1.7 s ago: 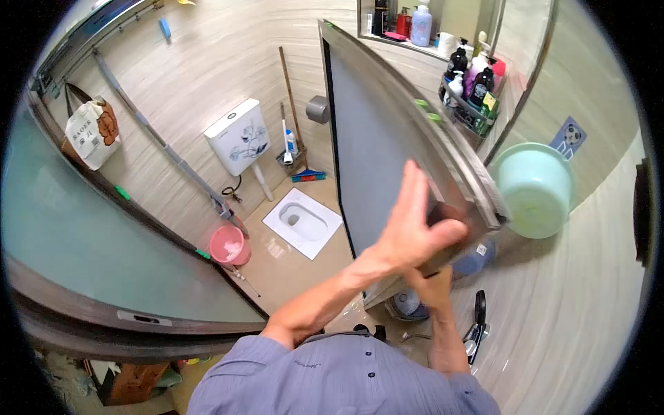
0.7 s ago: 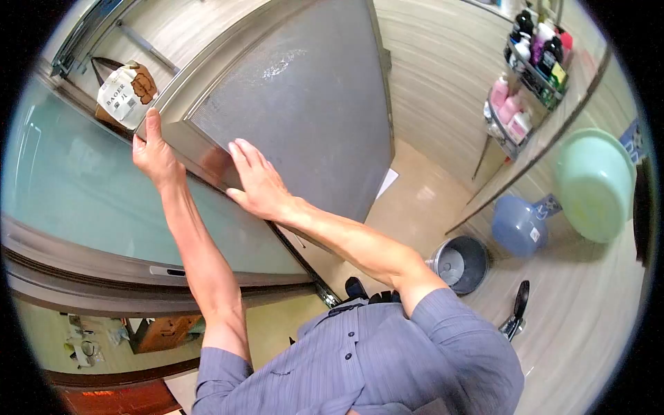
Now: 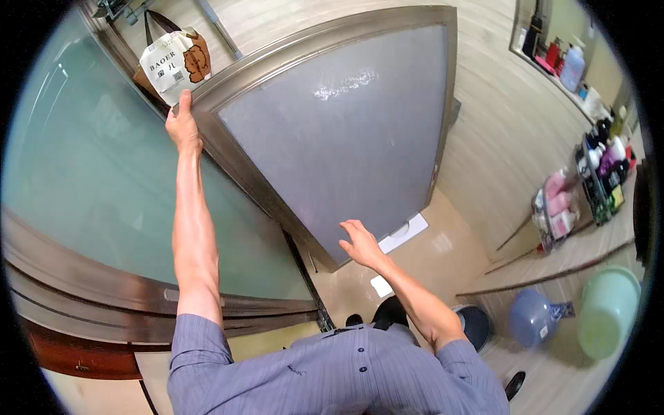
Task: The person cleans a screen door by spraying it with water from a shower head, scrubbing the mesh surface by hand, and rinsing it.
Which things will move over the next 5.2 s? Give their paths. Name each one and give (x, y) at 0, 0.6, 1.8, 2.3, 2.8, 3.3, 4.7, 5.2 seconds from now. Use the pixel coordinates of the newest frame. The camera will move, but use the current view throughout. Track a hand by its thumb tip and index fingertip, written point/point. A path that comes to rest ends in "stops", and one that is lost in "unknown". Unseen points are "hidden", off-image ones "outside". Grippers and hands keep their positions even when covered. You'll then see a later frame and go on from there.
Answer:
metal-framed mesh screen door: (337, 140) (328, 141) (315, 135) stops
left hand: (184, 92)/(186, 93) (197, 81)/(196, 85) (218, 94)/(201, 91) (262, 87)/(246, 74) (301, 81)/(287, 66) (311, 116)/(304, 94) (301, 81)/(287, 68) (302, 107)/(288, 95)
right hand: (344, 242)/(343, 223) (380, 202)/(376, 195) (303, 59)/(308, 46) (332, 47)/(335, 33) (346, 57)/(350, 44) (329, 106)/(325, 91) (333, 71)/(331, 55) (340, 83)/(338, 69)

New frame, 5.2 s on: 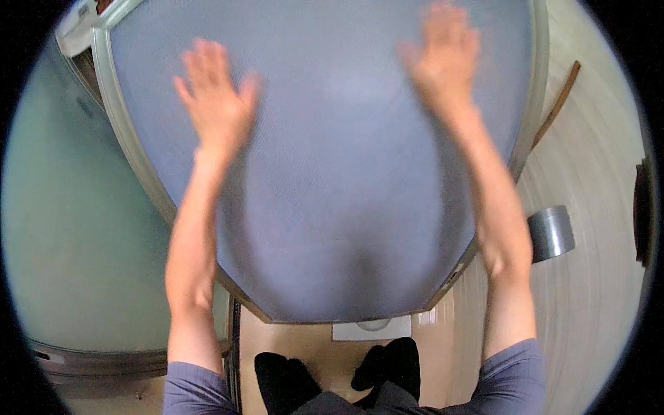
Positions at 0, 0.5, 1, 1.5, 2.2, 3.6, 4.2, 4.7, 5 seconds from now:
left hand: (264, 95)/(231, 57) (227, 136)/(195, 112) (217, 193)/(199, 167) (280, 276)/(271, 256) (350, 199)/(341, 158) (359, 255)/(378, 234) (343, 295)/(358, 293) (328, 300)/(344, 297) (275, 313)/(280, 312)
right hand: (393, 72)/(402, 31) (351, 98)/(360, 62) (280, 186)/(264, 160) (314, 279)/(296, 268) (403, 175)/(407, 150) (400, 238)/(422, 240) (403, 278)/(413, 285) (360, 298)/(373, 301) (296, 310)/(300, 309)

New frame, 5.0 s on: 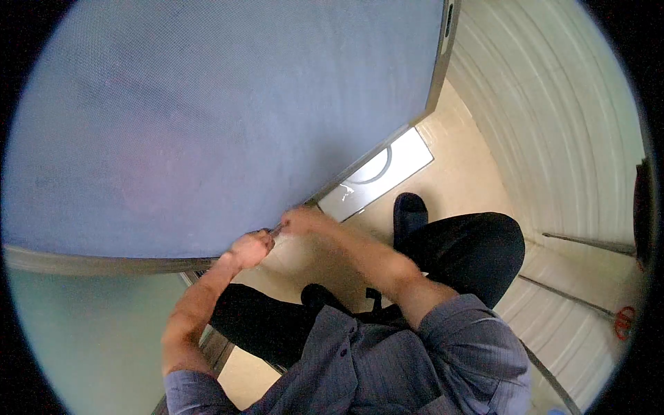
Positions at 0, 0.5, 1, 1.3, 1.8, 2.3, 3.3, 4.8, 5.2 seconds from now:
left hand: (266, 250)/(270, 242) (344, 200)/(342, 188) (153, 279)/(153, 270) (174, 278)/(166, 276) (173, 279)/(167, 276) (166, 277)/(161, 274) (217, 251)/(191, 246) outside outside
right hand: (286, 225)/(292, 219) (380, 157)/(383, 148) (138, 237)/(102, 234) (293, 252)/(276, 260) (301, 247)/(282, 253) (295, 254)/(277, 255) (224, 217)/(191, 229) unknown

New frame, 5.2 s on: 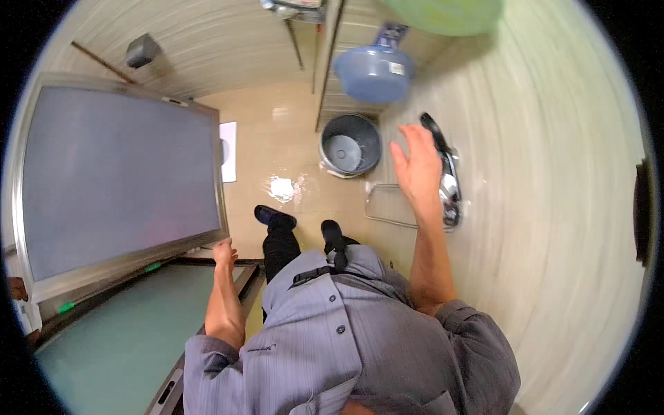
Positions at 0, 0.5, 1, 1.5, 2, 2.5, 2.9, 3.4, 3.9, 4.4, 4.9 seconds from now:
black handheld shower head: (432, 130) (433, 132) (419, 119) (221, 204) (220, 215) (286, 234) (241, 257) (176, 262) (112, 239) (125, 271) (129, 290)
chrome faucet lever: (448, 190) (448, 190) (446, 199) (443, 208) (440, 240) stops
left hand: (230, 237)/(230, 239) (256, 245)/(255, 244) (347, 261)/(341, 239) (266, 252)/(257, 252) (240, 263)/(234, 266) (282, 274)/(280, 267) (265, 275)/(258, 266) (213, 277)/(197, 269) (194, 286)/(176, 276) (196, 283)/(176, 275) (173, 290)/(169, 279)
right hand: (399, 148)/(406, 131) (447, 162)/(452, 161) (426, 181)/(435, 179) (438, 206)/(431, 208) (399, 221)/(386, 216) (277, 288)/(277, 274) (254, 300)/(254, 286) (201, 282)/(192, 271) (144, 273)/(132, 259) (151, 294)/(139, 284) (152, 305)/(136, 300)

